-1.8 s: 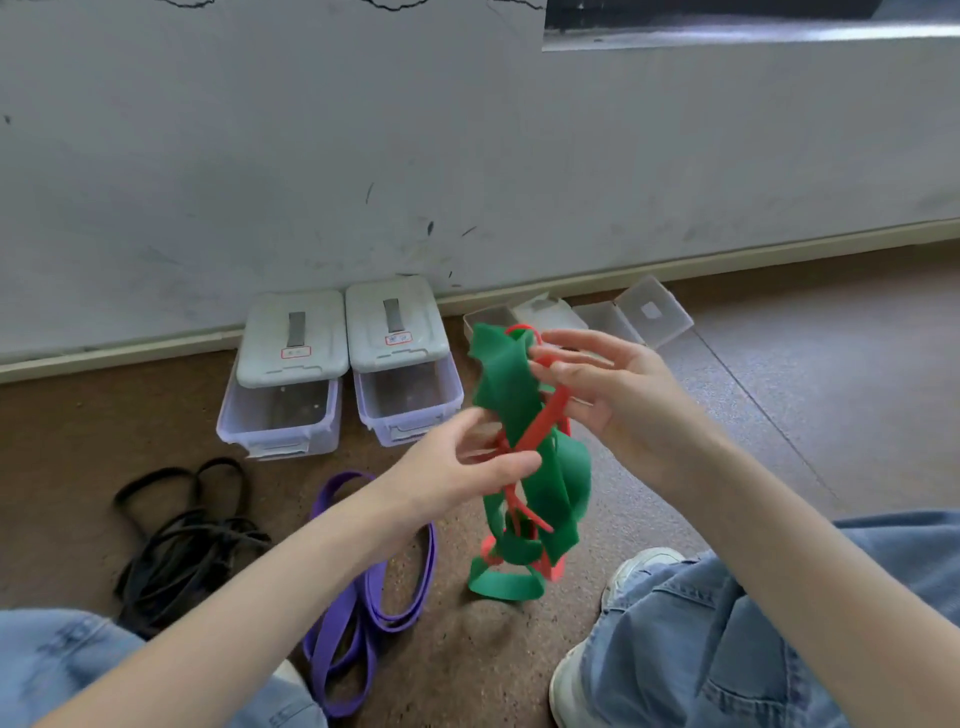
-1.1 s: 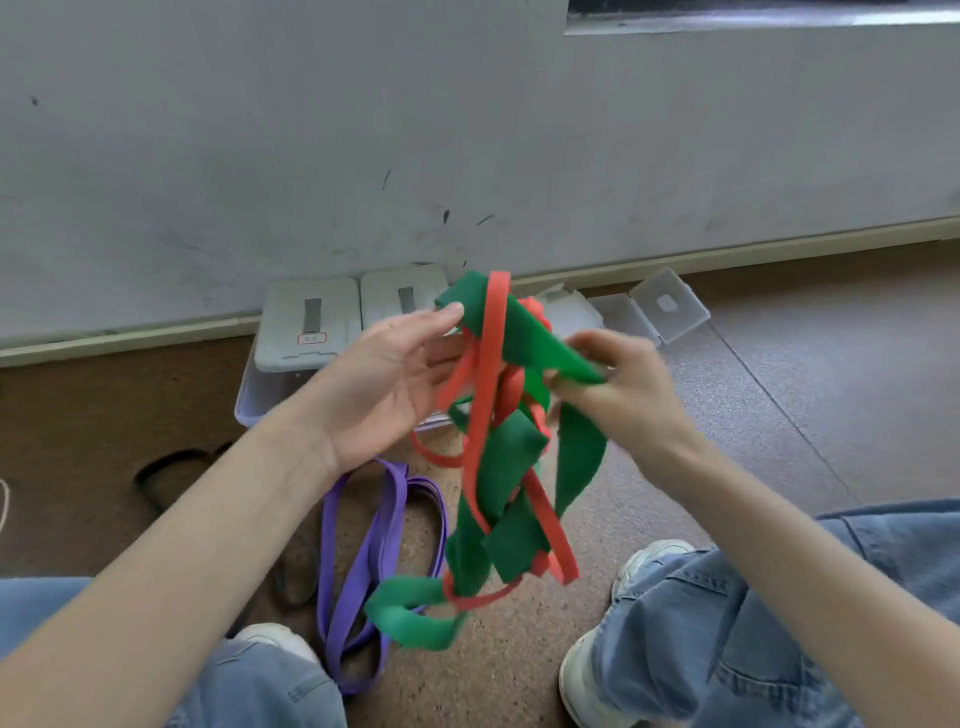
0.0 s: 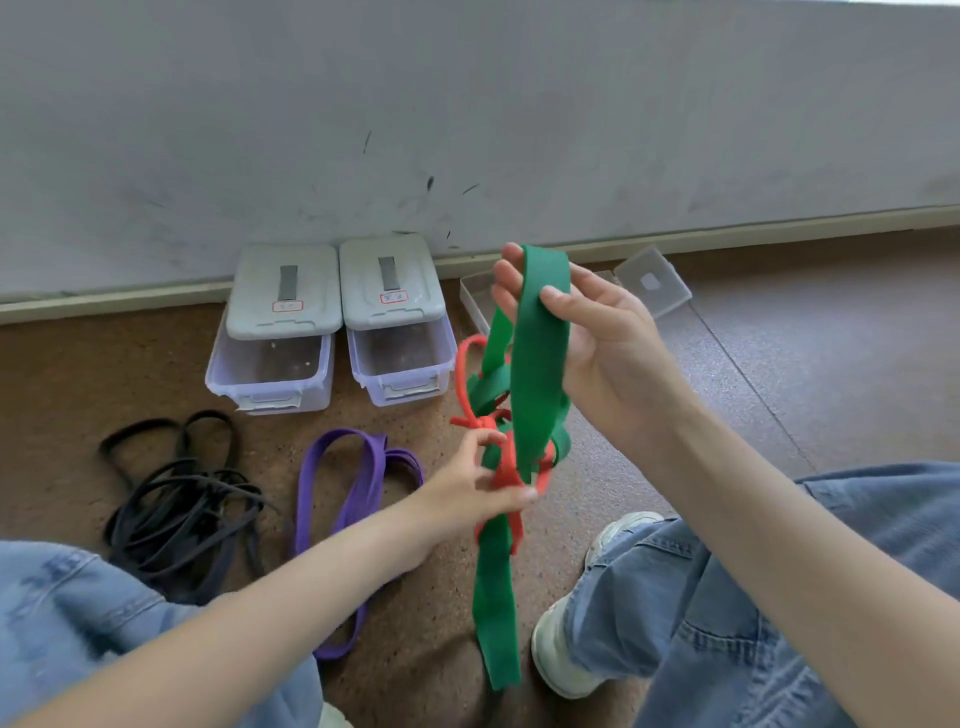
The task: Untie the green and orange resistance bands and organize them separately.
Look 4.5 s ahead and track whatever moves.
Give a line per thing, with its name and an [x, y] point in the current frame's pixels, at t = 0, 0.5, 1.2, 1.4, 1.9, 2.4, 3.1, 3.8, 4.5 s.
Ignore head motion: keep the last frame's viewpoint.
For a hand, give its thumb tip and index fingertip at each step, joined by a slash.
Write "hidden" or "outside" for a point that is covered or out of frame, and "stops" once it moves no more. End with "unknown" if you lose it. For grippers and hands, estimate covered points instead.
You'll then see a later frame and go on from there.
tangled green and orange resistance bands: [513, 443] [460, 490] [544, 438] [502, 488] [475, 451] [572, 464] [486, 471] [508, 432] [514, 425]
left hand: [537, 491]/[518, 450] [499, 334]/[495, 318] [460, 414]/[461, 413] [470, 373]/[472, 383] [428, 334]/[433, 341] [393, 405]/[389, 405] [504, 397]/[509, 377] [473, 336]/[484, 338] [451, 338]/[450, 300]
right hand: [531, 299]/[508, 258] [541, 422]/[532, 370] [557, 333]/[556, 324] [555, 394]/[574, 368] [488, 407]/[485, 397] [618, 309]/[613, 355] [502, 403]/[499, 416] [549, 359]/[526, 348] [587, 332]/[600, 326]

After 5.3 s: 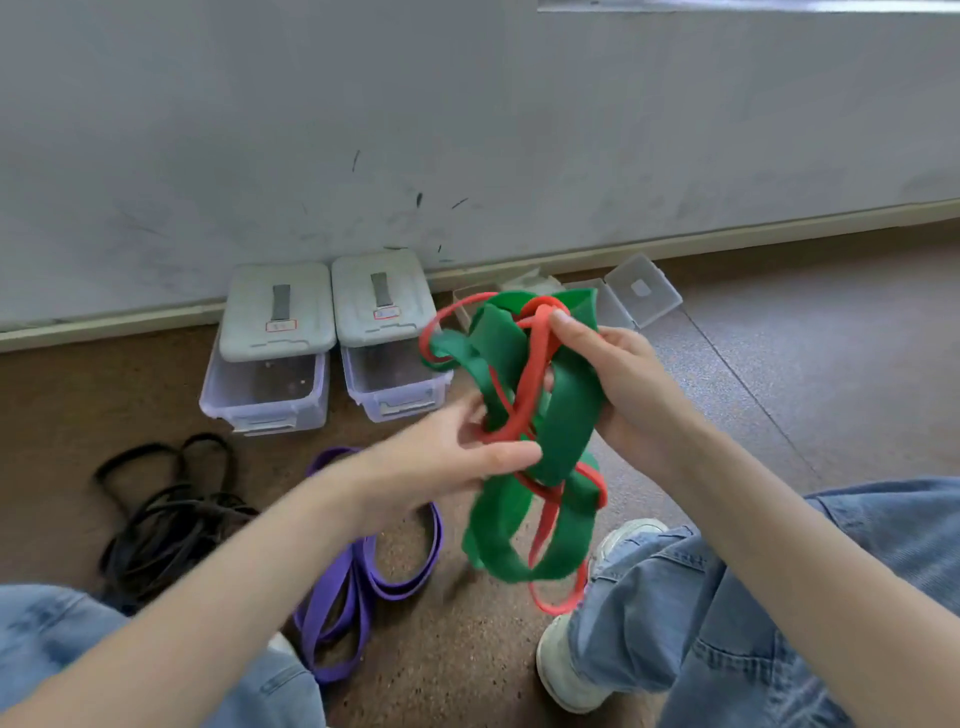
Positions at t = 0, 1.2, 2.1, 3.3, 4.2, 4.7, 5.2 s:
tangled green and orange resistance bands: [533, 428] [515, 413] [511, 458] [460, 415] [520, 447] [467, 438] [547, 401]
left hand: [542, 448]/[542, 406] [457, 339]/[469, 361] [489, 378]/[471, 333] [420, 291]/[459, 308] [522, 434]/[518, 376] [463, 280]/[487, 298] [472, 398]/[451, 384]
right hand: [547, 315]/[520, 338] [551, 344]/[564, 317] [543, 367]/[545, 383] [583, 360]/[571, 341] [562, 287]/[519, 297] [524, 345]/[501, 331] [579, 309]/[577, 316]

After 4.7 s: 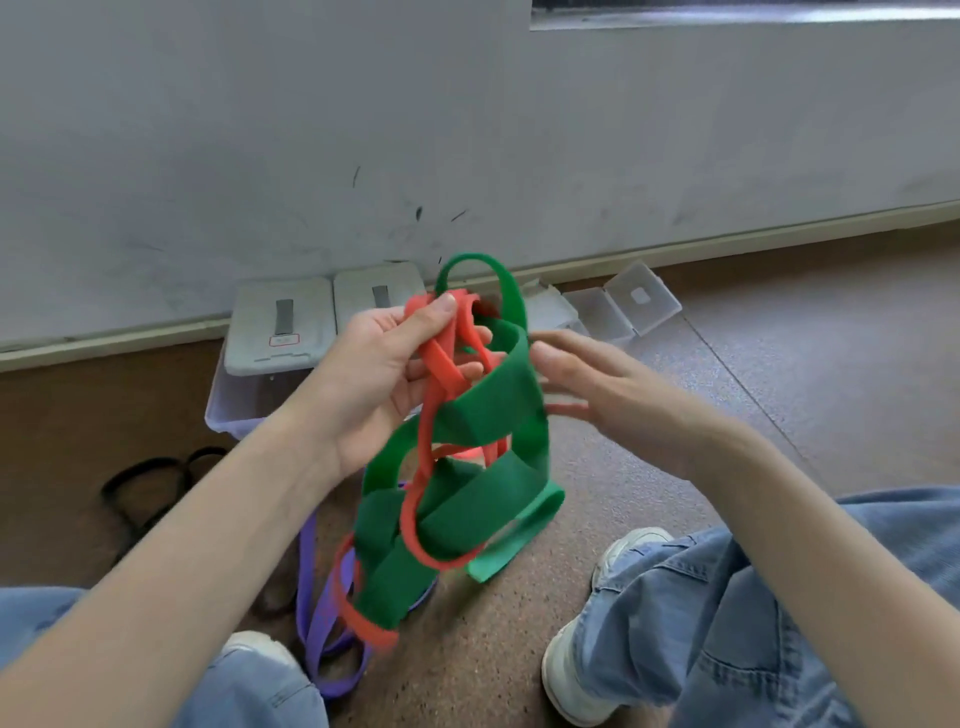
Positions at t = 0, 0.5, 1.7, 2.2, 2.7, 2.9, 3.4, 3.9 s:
tangled green and orange resistance bands: [462, 450] [542, 412] [524, 446] [533, 465] [509, 454] [481, 452] [535, 473] [497, 469]
left hand: [455, 296]/[480, 313] [468, 410]/[449, 396] [467, 382]/[463, 369] [499, 451]/[493, 447] [492, 361]/[492, 382] [509, 364]/[506, 378] [533, 461]/[523, 430] [469, 400]/[457, 412]
right hand: [516, 358]/[496, 344] [571, 322]/[570, 328] [568, 371]/[538, 365] [599, 313]/[575, 305] [600, 339]/[581, 328] [529, 416]/[530, 293] [558, 298]/[556, 301] [580, 359]/[589, 345]

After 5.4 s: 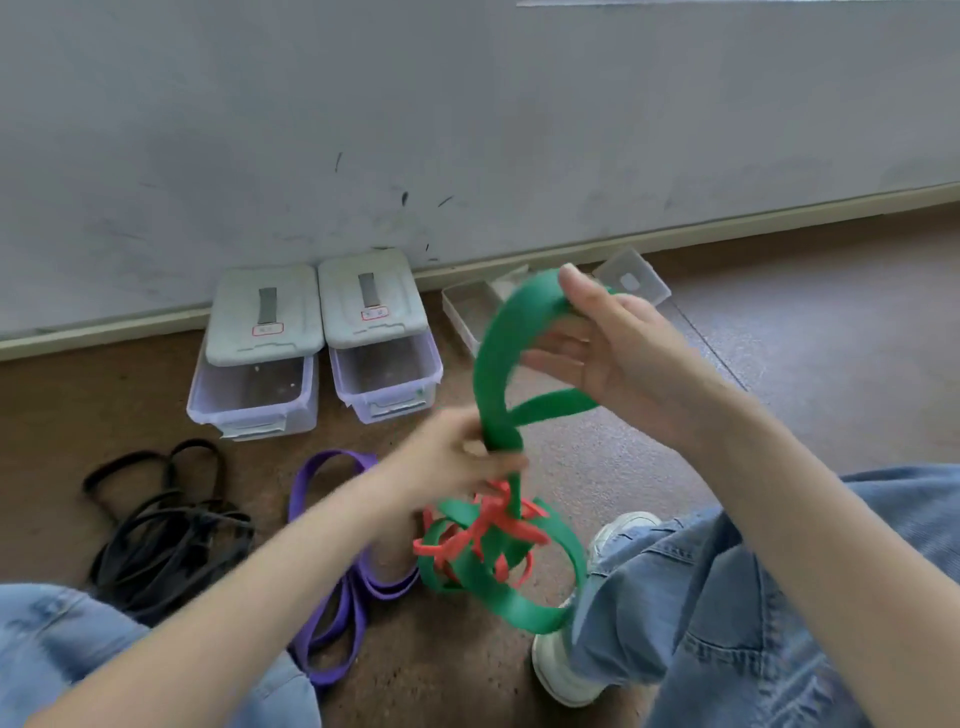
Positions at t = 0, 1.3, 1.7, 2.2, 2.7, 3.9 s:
tangled green and orange resistance bands: [502, 495] [463, 367] [533, 419] [458, 469] [498, 424] [449, 412]
left hand: [525, 463]/[526, 448] [496, 300]/[488, 307] [558, 480]/[548, 391] [470, 388]/[474, 384] [438, 346]/[441, 330] [424, 329]/[444, 312]
right hand: [553, 276]/[514, 305] [473, 388]/[482, 302] [563, 312]/[548, 314] [524, 399]/[533, 359] [539, 354]/[544, 373] [543, 384]/[581, 375]

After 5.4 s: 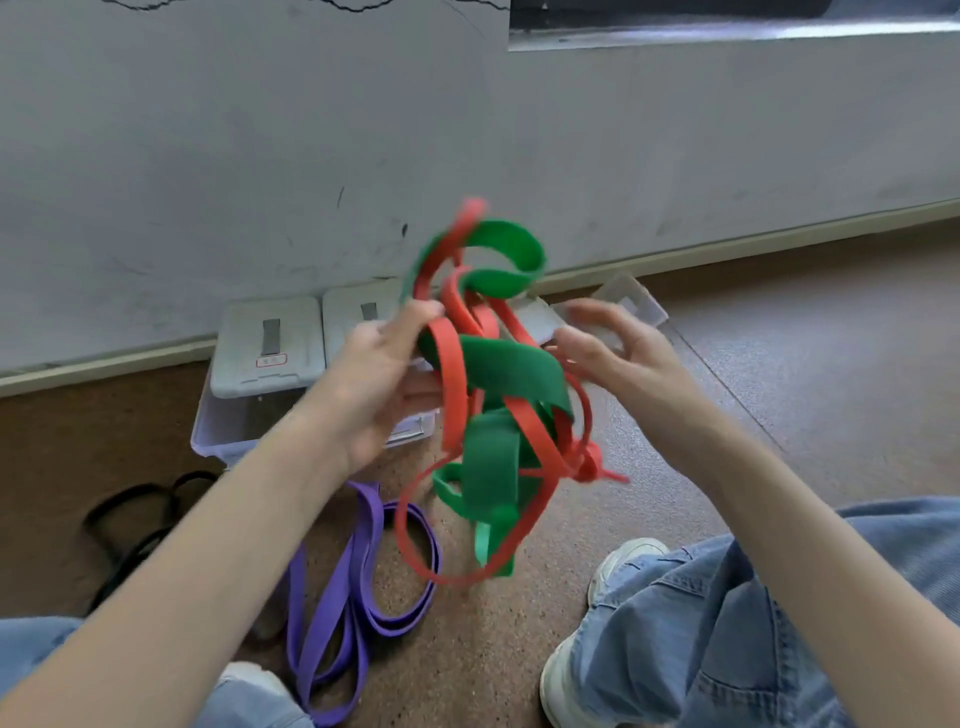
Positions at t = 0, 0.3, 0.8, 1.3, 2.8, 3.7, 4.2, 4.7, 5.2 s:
tangled green and orange resistance bands: [492, 398] [464, 396] [506, 401] [523, 476] [532, 386] [461, 438] [531, 462] [509, 494] [500, 500]
left hand: [453, 308]/[477, 343] [401, 297]/[436, 319] [363, 299]/[422, 348] [537, 495]/[542, 429] [542, 476]/[532, 433] [427, 350]/[454, 356] [405, 367]/[395, 357] [456, 367]/[463, 375] [508, 412]/[525, 412]
right hand: [556, 329]/[550, 307] [479, 421]/[508, 361] [586, 335]/[573, 344] [547, 336]/[536, 352] [590, 284]/[551, 301] [487, 426]/[482, 382] [579, 308]/[592, 329] [596, 301]/[587, 319] [531, 331]/[517, 335]

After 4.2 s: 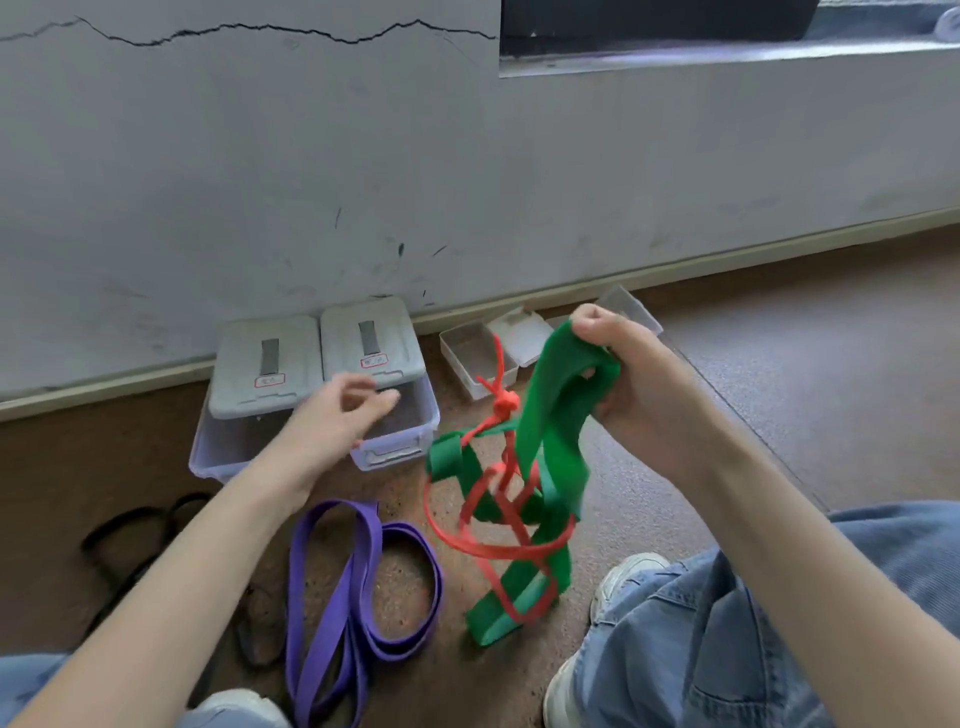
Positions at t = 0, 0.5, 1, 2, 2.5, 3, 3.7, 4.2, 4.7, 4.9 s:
tangled green and orange resistance bands: [525, 480] [505, 512] [495, 519] [523, 505] [541, 445] [510, 453] [487, 449] [476, 465] [525, 478] [505, 492]
left hand: [401, 387]/[391, 376] [451, 386]/[457, 394] [503, 430]/[520, 429] [520, 442]/[499, 424] [515, 460]/[521, 429] [453, 517]/[461, 478] [459, 406]/[460, 410] [429, 344]/[433, 339] [499, 413]/[503, 425] [451, 406]/[468, 400]
right hand: [568, 328]/[581, 349] [586, 320]/[577, 338] [521, 351]/[508, 355] [516, 405]/[519, 409] [578, 348]/[581, 357] [581, 321]/[573, 328] [603, 323]/[586, 336] [495, 388]/[486, 399] [518, 381]/[497, 378] [508, 395]/[511, 410]

